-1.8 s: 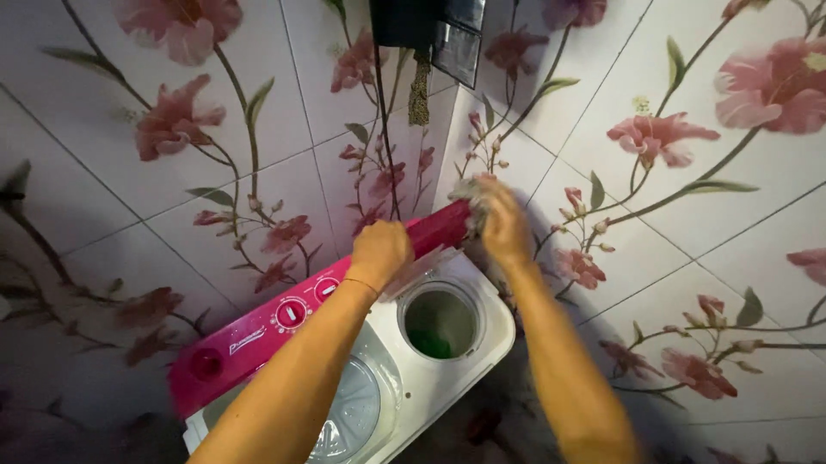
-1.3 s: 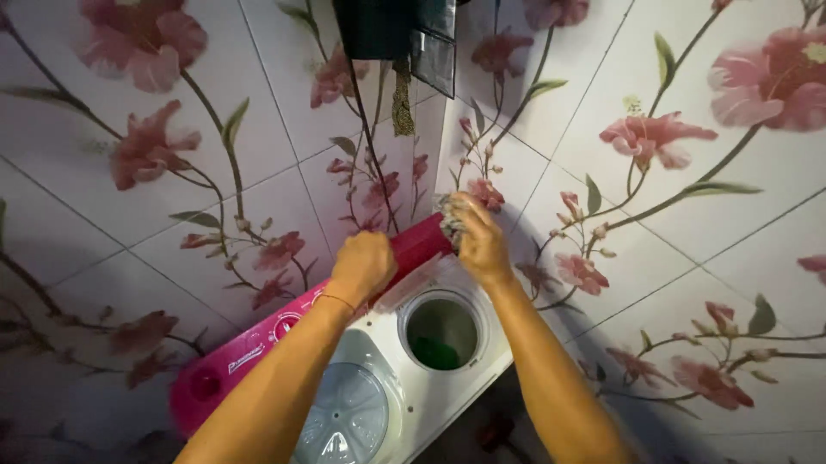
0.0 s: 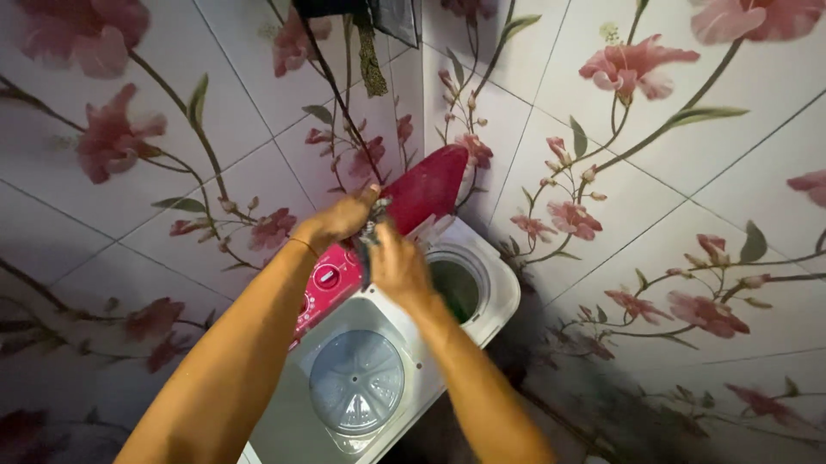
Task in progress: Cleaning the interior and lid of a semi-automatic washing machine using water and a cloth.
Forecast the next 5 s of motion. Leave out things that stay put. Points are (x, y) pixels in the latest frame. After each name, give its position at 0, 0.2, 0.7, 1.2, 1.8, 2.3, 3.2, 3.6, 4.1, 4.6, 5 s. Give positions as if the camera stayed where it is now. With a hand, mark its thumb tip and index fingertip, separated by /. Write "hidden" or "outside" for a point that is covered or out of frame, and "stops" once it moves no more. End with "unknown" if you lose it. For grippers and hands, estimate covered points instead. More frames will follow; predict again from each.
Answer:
grey checked cloth: (372, 229) (412, 197) (434, 189) (408, 261) (401, 249) (442, 174) (441, 177) (440, 179) (372, 233) (416, 172) (406, 188)
translucent pink washer lid: (416, 196) (410, 202) (404, 205) (412, 207) (417, 203) (404, 196) (403, 188) (399, 186) (398, 184) (382, 189) (393, 195)
left hand: (380, 187)/(380, 212) (379, 188)/(374, 202) (385, 202)/(389, 200) (388, 201)/(392, 196) (389, 196)/(391, 204) (385, 193)/(393, 183) (381, 193)/(393, 179) (379, 189)/(384, 175) (378, 190)/(387, 178) stops
right hand: (385, 238)/(388, 218) (409, 217)/(415, 195) (406, 198)/(419, 185) (419, 254)/(419, 256) (400, 266)/(399, 269) (427, 183)/(439, 176) (388, 223)/(383, 210) (424, 179)/(435, 172) (384, 222)/(375, 207) (418, 185)/(415, 170) (397, 195)/(403, 186)

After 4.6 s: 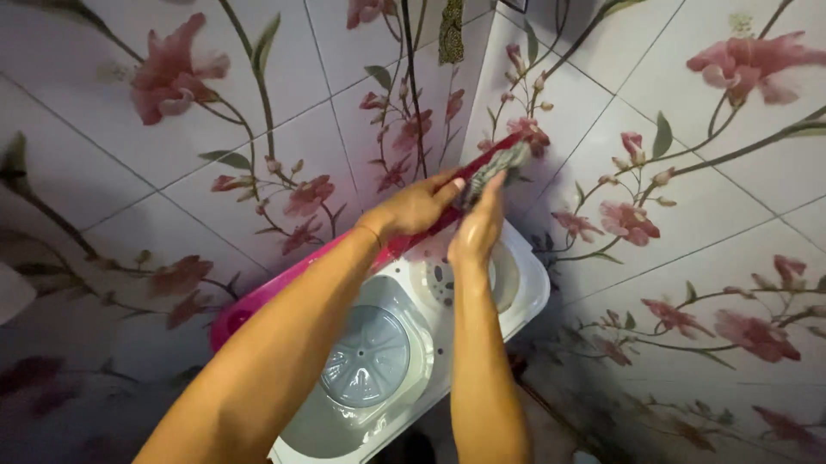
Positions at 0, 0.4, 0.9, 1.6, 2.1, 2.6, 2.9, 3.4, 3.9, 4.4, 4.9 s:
grey checked cloth: (494, 169) (486, 185) (481, 196) (442, 225) (464, 230) (518, 165) (557, 153) (567, 114) (517, 135) (549, 126) (529, 137)
translucent pink washer lid: (462, 183) (471, 191) (480, 193) (480, 188) (493, 186) (493, 177) (507, 178) (506, 180) (495, 177) (505, 167) (498, 168)
left hand: (465, 186)/(471, 177) (469, 185)/(467, 176) (466, 182)/(467, 182) (455, 178)/(461, 182) (472, 186)/(474, 177) (479, 209)/(507, 160) (480, 206)/(500, 156) (483, 202)/(503, 156) (483, 163)/(478, 158) stops
right hand: (498, 183)/(490, 165) (478, 191)/(481, 182) (475, 201)/(475, 196) (454, 222)/(454, 205) (459, 229)/(462, 210) (534, 157)/(529, 151) (558, 149)/(557, 143) (566, 144)/(575, 121) (534, 153)/(532, 137) (554, 141)/(561, 123) (545, 141)/(549, 122)

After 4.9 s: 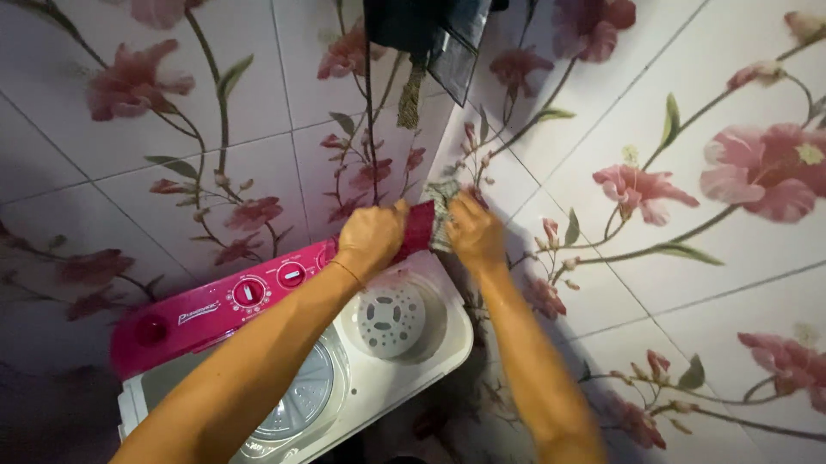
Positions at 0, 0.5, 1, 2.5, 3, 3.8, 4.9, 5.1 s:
grey checked cloth: (441, 209) (435, 206) (442, 197) (423, 267) (434, 250) (353, 304) (347, 321) (338, 302)
translucent pink washer lid: (409, 231) (410, 228) (410, 227) (415, 237) (425, 226) (402, 246) stops
white perforated plastic disc: (388, 318) (388, 318) (388, 318) (388, 318) (388, 318) (388, 318) (371, 352) (367, 352)
left hand: (397, 219)/(395, 216) (399, 216)/(395, 214) (397, 216)/(394, 213) (399, 219)/(396, 213) (404, 217)/(402, 213) (362, 259)/(360, 234) (310, 318)/(351, 315) (298, 324)/(341, 318)
right hand: (455, 215)/(459, 200) (449, 217)/(453, 197) (455, 214)/(458, 193) (403, 268)/(406, 267) (422, 252)/(423, 252) (359, 300)/(360, 286) (342, 332)/(346, 314) (325, 324)/(323, 306)

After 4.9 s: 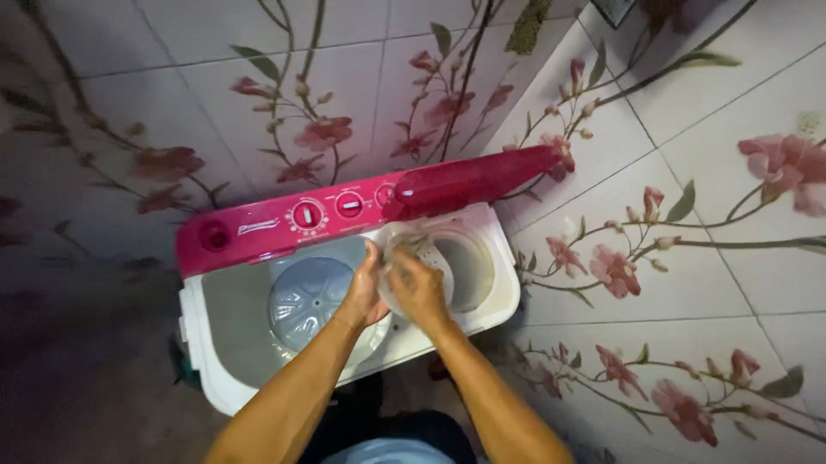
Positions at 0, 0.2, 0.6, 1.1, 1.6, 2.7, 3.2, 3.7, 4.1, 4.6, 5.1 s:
grey checked cloth: (405, 247) (402, 228) (322, 294) (333, 278) (325, 211) (276, 215) (221, 217) (311, 215) (218, 221) (311, 221) (328, 239)
white perforated plastic disc: (418, 280) (414, 284) (352, 277) (295, 264) (274, 268) (273, 273) (273, 277) (219, 276) (236, 294) (248, 240) (267, 211)
left hand: (369, 240)/(408, 242) (359, 245)/(401, 244) (276, 254)/(329, 244) (217, 251)/(281, 236) (200, 250)/(263, 234) (219, 252)/(267, 235) (195, 249)/(246, 235) (175, 243)/(199, 225) (225, 234)/(232, 232) (185, 213)/(201, 212) (209, 232)/(217, 222)
right hand: (400, 258)/(404, 241) (387, 249)/(386, 230) (320, 311)/(310, 285) (330, 313)/(318, 286) (304, 235)/(303, 208) (260, 232)/(268, 203) (226, 247)/(213, 216) (310, 210)/(306, 196) (210, 211)/(229, 211) (291, 195)/(303, 196) (314, 217)/(326, 211)

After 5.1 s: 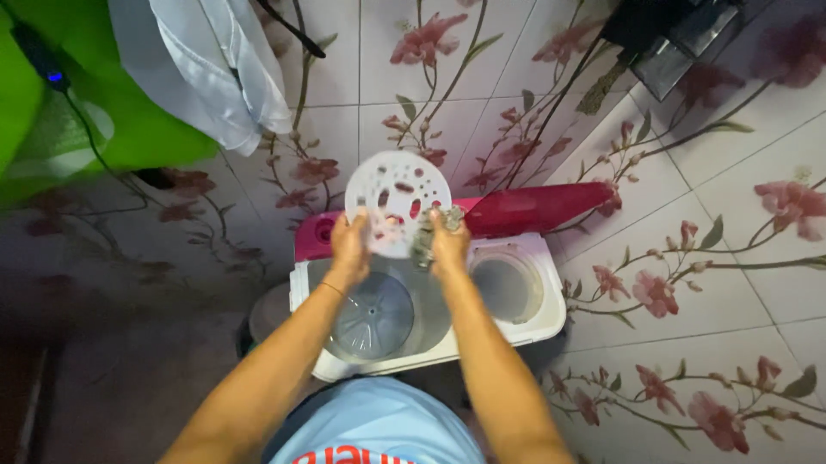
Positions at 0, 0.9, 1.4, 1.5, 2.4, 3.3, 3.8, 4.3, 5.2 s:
grey checked cloth: (434, 232) (434, 247) (456, 219) (458, 214) (489, 238) (447, 250) (536, 311) (513, 248) (479, 280)
white perforated plastic disc: (398, 204) (408, 223) (423, 244) (422, 240) (443, 257) (438, 274) (456, 306) (474, 333) (462, 339)
left hand: (358, 210)/(361, 206) (378, 230)/(378, 227) (417, 216)/(417, 213) (418, 214)/(417, 214) (429, 256)/(434, 248) (434, 248)/(456, 260) (446, 284)/(449, 281) (464, 295)/(465, 292) (476, 307)/(463, 281)
right hand: (429, 214)/(435, 212) (434, 231)/(442, 231) (442, 224)/(445, 213) (443, 217)/(448, 211) (479, 247)/(489, 248) (442, 268)/(445, 253) (534, 303)/(546, 301) (490, 272)/(496, 260) (483, 294)/(475, 285)

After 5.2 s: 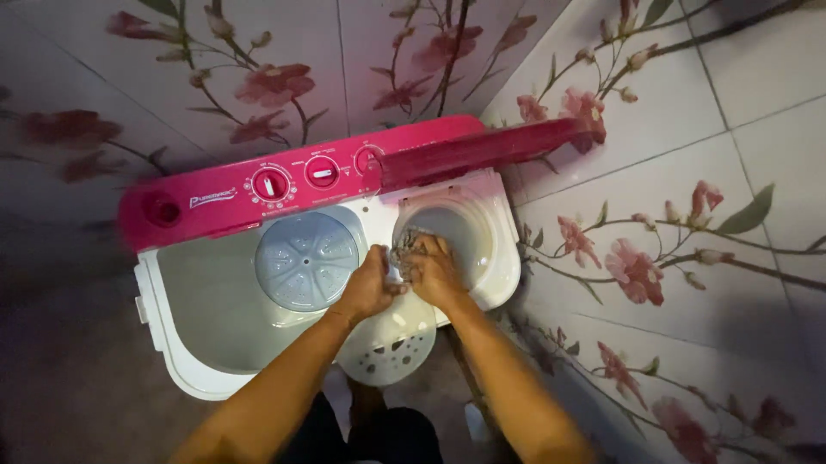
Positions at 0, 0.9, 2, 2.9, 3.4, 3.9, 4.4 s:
grey checked cloth: (407, 249) (459, 269) (455, 278) (502, 254) (499, 277) (486, 273) (510, 222)
white perforated plastic disc: (386, 335) (379, 343) (379, 339) (418, 368) (438, 353) (431, 347) (435, 345)
clear inner spinner lid: (444, 240) (444, 240) (444, 240) (444, 240) (444, 240) (444, 240) (455, 227)
left hand: (403, 289)/(386, 252) (401, 284)/(388, 238) (402, 285)/(390, 242) (454, 299)/(455, 287) (481, 282)/(484, 260) (471, 278)/(483, 261) (472, 278)/(489, 259)
right hand: (412, 270)/(402, 256) (453, 281)/(446, 263) (464, 292)/(446, 291) (508, 282)/(492, 264) (516, 276)/(510, 264) (499, 245)/(491, 245) (508, 214)/(490, 209)

